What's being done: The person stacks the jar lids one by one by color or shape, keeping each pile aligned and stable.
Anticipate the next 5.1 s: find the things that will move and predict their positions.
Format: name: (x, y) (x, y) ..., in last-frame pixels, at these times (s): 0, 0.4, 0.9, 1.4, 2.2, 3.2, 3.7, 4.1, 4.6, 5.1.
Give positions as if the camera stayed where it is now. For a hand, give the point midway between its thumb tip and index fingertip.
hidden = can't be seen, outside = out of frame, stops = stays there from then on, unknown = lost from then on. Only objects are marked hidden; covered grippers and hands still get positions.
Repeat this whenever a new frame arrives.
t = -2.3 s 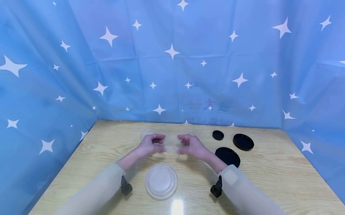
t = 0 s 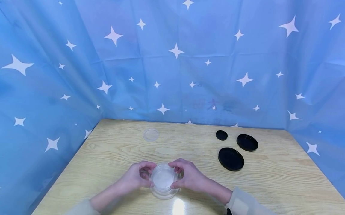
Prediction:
left hand: (159, 176) (159, 176) (159, 176) (159, 176) (159, 176) (150, 137) (143, 132) (143, 132) (145, 134) (146, 134)
right hand: (173, 176) (173, 177) (172, 177) (172, 177) (173, 176) (168, 142) (163, 133) (162, 133) (162, 135) (161, 139)

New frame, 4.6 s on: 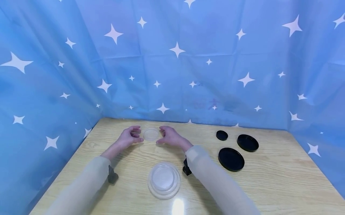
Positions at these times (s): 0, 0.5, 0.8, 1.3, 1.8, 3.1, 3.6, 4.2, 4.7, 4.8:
small clear plastic lid: (151, 134) (151, 134) (151, 135) (151, 137) (153, 141) (160, 149) (160, 159) (161, 171) (162, 174) (162, 174)
left hand: (145, 133) (146, 134) (147, 135) (149, 138) (151, 142) (156, 150) (156, 160) (157, 171) (159, 175) (160, 175)
right hand: (162, 135) (161, 139) (161, 140) (161, 138) (163, 141) (169, 149) (170, 158) (171, 171) (172, 175) (173, 175)

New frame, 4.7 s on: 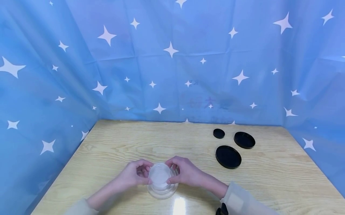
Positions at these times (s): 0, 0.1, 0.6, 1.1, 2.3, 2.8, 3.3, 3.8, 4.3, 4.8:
left hand: (157, 175) (157, 175) (158, 176) (158, 175) (162, 165) (182, 157) (205, 145) (225, 148) (225, 151) (225, 151)
right hand: (170, 175) (170, 175) (171, 175) (171, 175) (185, 165) (208, 163) (238, 158) (249, 157) (246, 159) (244, 159)

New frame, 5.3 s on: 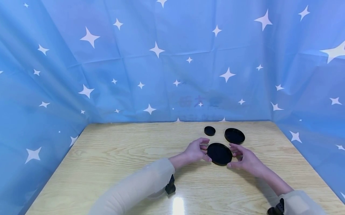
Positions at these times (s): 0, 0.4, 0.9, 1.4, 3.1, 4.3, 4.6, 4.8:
large black lid: (219, 154) (220, 157) (221, 158) (222, 160) (196, 178) stops
left hand: (215, 150) (216, 154) (218, 156) (218, 159) (190, 174) (189, 171) (190, 156) (199, 147)
right hand: (232, 155) (232, 157) (233, 159) (233, 161) (207, 178) (206, 177) (214, 165) (225, 153)

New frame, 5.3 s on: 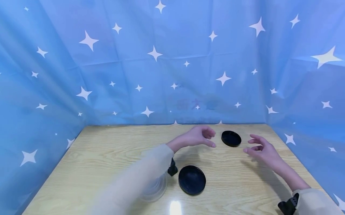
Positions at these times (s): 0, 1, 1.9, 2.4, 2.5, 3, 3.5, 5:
medium black lid: (231, 139) (231, 139) (230, 138) (231, 140) (231, 140) (229, 141) (218, 138) (200, 155)
left hand: (221, 140) (236, 137) (229, 136) (229, 138) (230, 138) (227, 138) (217, 136) (197, 154)
right hand: (252, 142) (249, 140) (240, 139) (241, 141) (241, 142) (237, 143) (228, 140) (211, 155)

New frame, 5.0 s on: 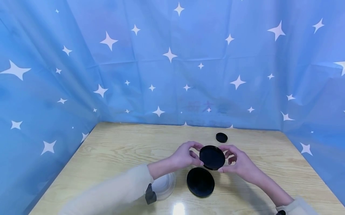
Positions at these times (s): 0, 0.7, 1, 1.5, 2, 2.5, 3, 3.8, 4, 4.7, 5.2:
medium black lid: (212, 157) (207, 167) (206, 170) (203, 173) (201, 176) (201, 179) (202, 182) stops
left hand: (208, 156) (203, 165) (202, 168) (200, 172) (197, 175) (197, 176) (198, 179) (198, 177) (198, 171) (207, 142) (214, 132)
right hand: (222, 158) (218, 168) (216, 171) (213, 174) (210, 177) (210, 179) (210, 183) (210, 181) (212, 177) (225, 148) (231, 134)

